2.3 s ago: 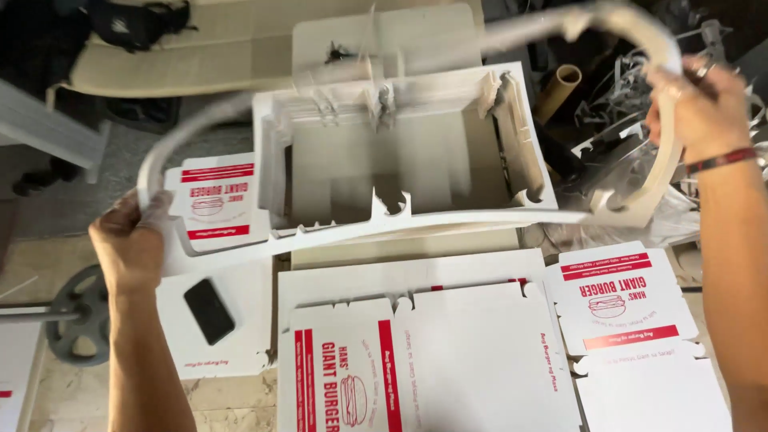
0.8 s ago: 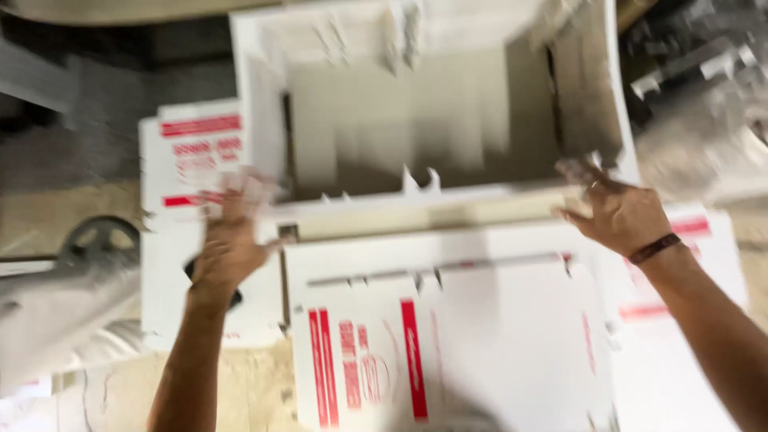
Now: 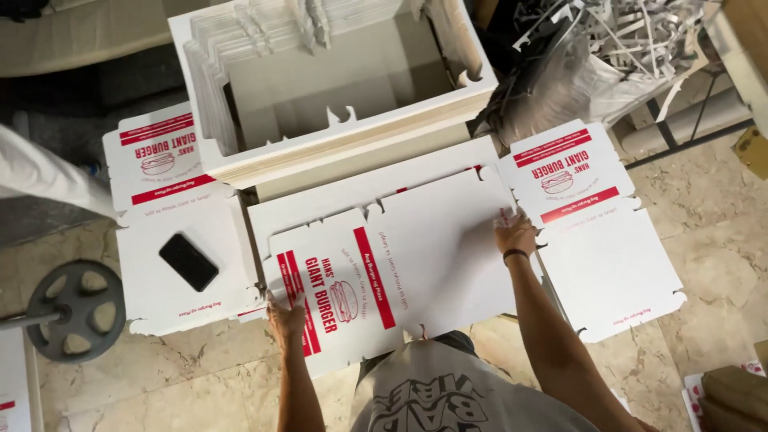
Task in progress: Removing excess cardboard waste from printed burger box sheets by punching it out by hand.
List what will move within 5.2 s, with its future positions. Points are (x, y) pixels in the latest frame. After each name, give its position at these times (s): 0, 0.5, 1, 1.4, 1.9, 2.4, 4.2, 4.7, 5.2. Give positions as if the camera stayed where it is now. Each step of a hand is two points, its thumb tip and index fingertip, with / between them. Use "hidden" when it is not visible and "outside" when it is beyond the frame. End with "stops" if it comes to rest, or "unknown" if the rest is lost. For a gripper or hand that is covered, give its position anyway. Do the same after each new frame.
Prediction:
bunch of trimmed burger box blanks: (396, 266) (370, 300) (383, 276) (374, 248) (529, 233) (651, 222) (583, 214) stops
bunch of burger box sheets with waste borders: (360, 192) (360, 192) (360, 192) (360, 192) (360, 192) (360, 192) (360, 192) (360, 192) (398, 234)
left hand: (300, 293)/(267, 292) (252, 293)/(250, 294) (228, 314)/(223, 302) (201, 268)/(215, 245) (381, 181)/(372, 162) (619, 100)/(604, 92) (228, 255)/(196, 245) (216, 268)/(181, 260) (290, 309)/(279, 298)
right hand: (495, 223)/(515, 210) (494, 255)/(508, 254) (547, 293)/(544, 291) (559, 282)/(550, 269) (660, 288)/(647, 294) (708, 328)/(690, 343) unknown

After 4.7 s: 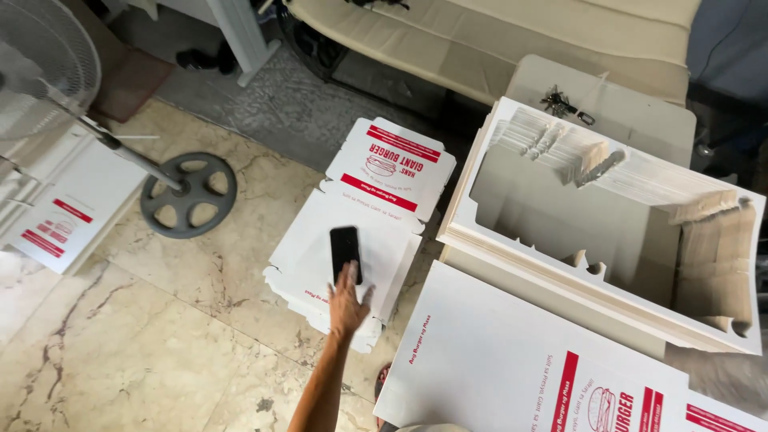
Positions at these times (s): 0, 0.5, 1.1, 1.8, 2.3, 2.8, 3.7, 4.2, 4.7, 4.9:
bunch of burger box sheets with waste borders: (528, 372) (562, 403) (568, 399) (563, 391) (576, 399) (587, 405) (531, 431) outside (636, 376) outside
left hand: (373, 288)/(354, 259) (397, 370)/(391, 350) (400, 374)/(389, 363) (406, 370)/(385, 352) (399, 369)/(377, 356) (382, 392)/(375, 357) (357, 407)/(359, 397) (432, 282)/(445, 292) (427, 229)/(430, 229) (374, 287)/(365, 254)

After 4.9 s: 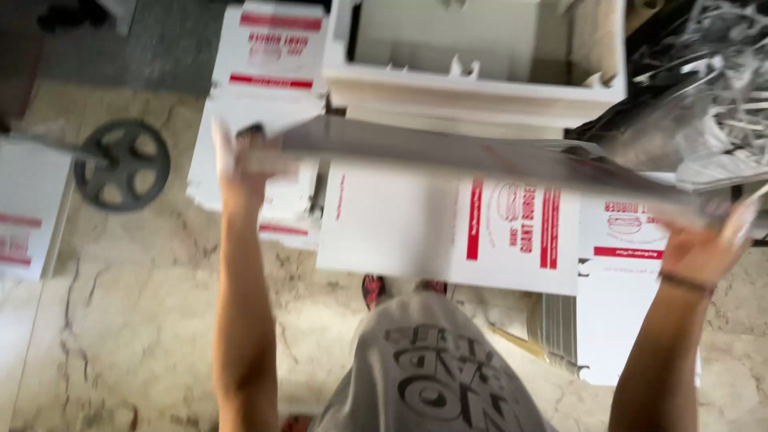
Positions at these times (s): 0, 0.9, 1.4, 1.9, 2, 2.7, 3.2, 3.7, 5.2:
bunch of burger box sheets with waste borders: (480, 166) (438, 215) (442, 212) (438, 217) (435, 211) (440, 209) (430, 216) (434, 218) (439, 214)
left hand: (240, 145)/(230, 123) (509, 258)/(503, 211) (516, 266)/(528, 217) (518, 201)/(518, 163) (509, 182)/(511, 149) (500, 222)/(527, 202) (484, 235)/(505, 212) (407, 296)/(422, 277) (450, 273)/(478, 251)
right hand: (740, 212)/(689, 198) (561, 294)/(556, 288) (539, 299)/(529, 313) (567, 285)/(553, 290) (574, 276)/(559, 288) (552, 168)/(561, 196) (585, 209)/(584, 227) (461, 306)/(462, 300) (450, 276)/(438, 296)

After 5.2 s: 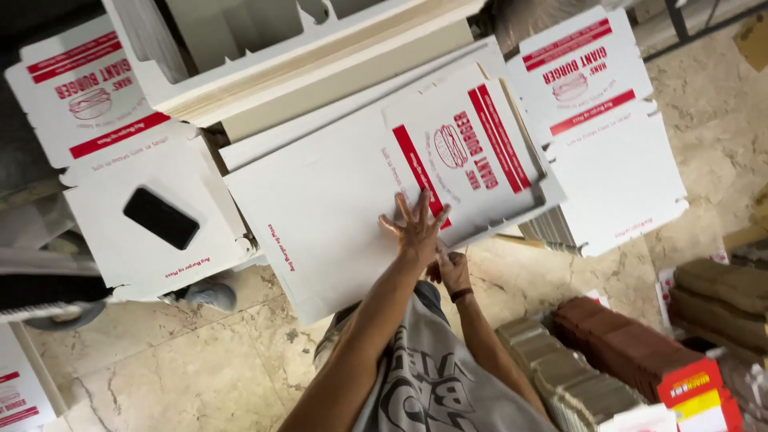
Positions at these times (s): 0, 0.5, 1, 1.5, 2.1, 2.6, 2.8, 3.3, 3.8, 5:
bunch of burger box sheets with waste borders: (390, 190) (385, 186) (392, 185) (390, 184) (385, 186) (390, 190) (386, 188) (403, 186) stops
left hand: (431, 244)/(447, 207) (407, 254)/(437, 223) (410, 245)/(440, 222) (398, 250)/(421, 219) (380, 247)/(387, 217) (315, 280)/(315, 240) (317, 302)/(328, 257) (322, 296)/(349, 252) (311, 285)/(349, 250) (312, 276)/(338, 231)
right hand: (432, 244)/(430, 270) (426, 247)/(427, 271) (428, 246)/(430, 270) (419, 239)/(430, 252) (434, 262)/(433, 269) (391, 267)/(392, 275) (334, 299)/(345, 301) (334, 318)/(337, 314) (332, 315)/(334, 331) (308, 319)/(311, 317)

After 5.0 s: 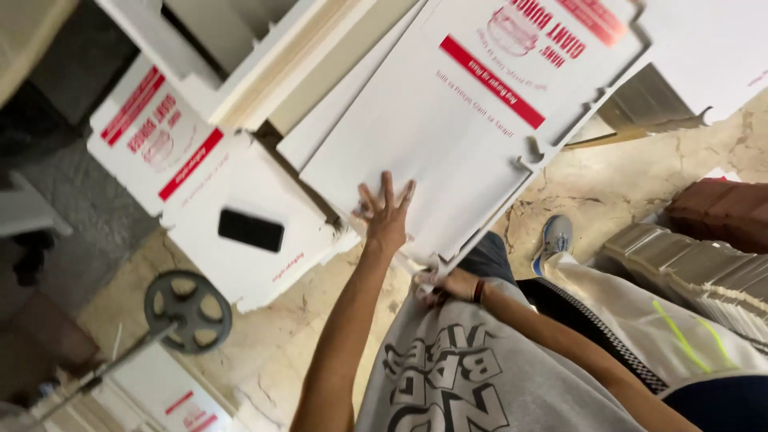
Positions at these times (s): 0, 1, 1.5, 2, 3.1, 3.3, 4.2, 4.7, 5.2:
bunch of burger box sheets with waste borders: (468, 114) (467, 120) (490, 117) (520, 36) (458, 125) (454, 126) (450, 117) (448, 124) (446, 126)
left hand: (399, 235)/(412, 182) (433, 66)/(407, 30) (457, 38)/(432, 30) (367, 62)/(376, 42) (390, 272)/(380, 267) (376, 278)/(358, 269) (521, 165)/(528, 129) (575, 104)/(592, 58) (546, 125)/(564, 86)
right hand: (411, 276)/(412, 275) (576, 138)/(566, 141) (543, 142)/(546, 165) (591, 103)/(597, 101) (580, 40)/(601, 15) (618, 68)/(629, 63) (635, 71)/(638, 56) (622, 48)/(620, 42) (624, 66)/(629, 66)

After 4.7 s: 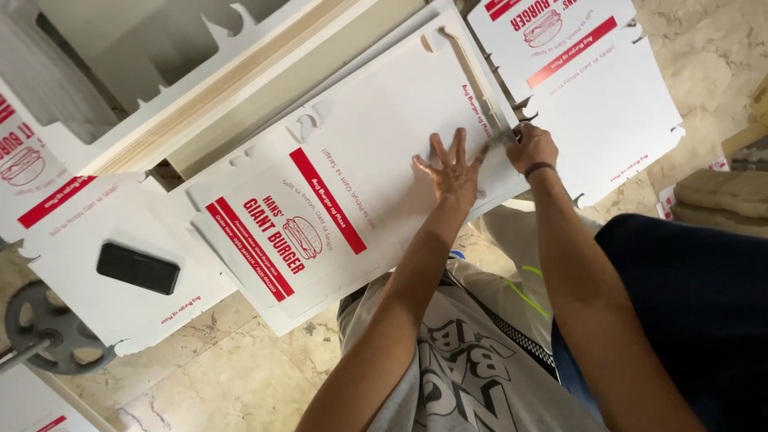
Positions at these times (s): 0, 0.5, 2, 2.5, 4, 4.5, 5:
left hand: (470, 186)/(486, 148) (445, 199)/(463, 167) (407, 269)/(424, 228) (410, 265)/(424, 228) (490, 176)/(479, 124) (463, 164)/(468, 140) (375, 261)/(385, 237)
right hand: (513, 141)/(514, 134) (515, 155)/(521, 154) (520, 173)/(538, 164) (522, 177)/(540, 170) (505, 191)/(507, 201) (522, 182)/(521, 194) (395, 252)/(408, 265)

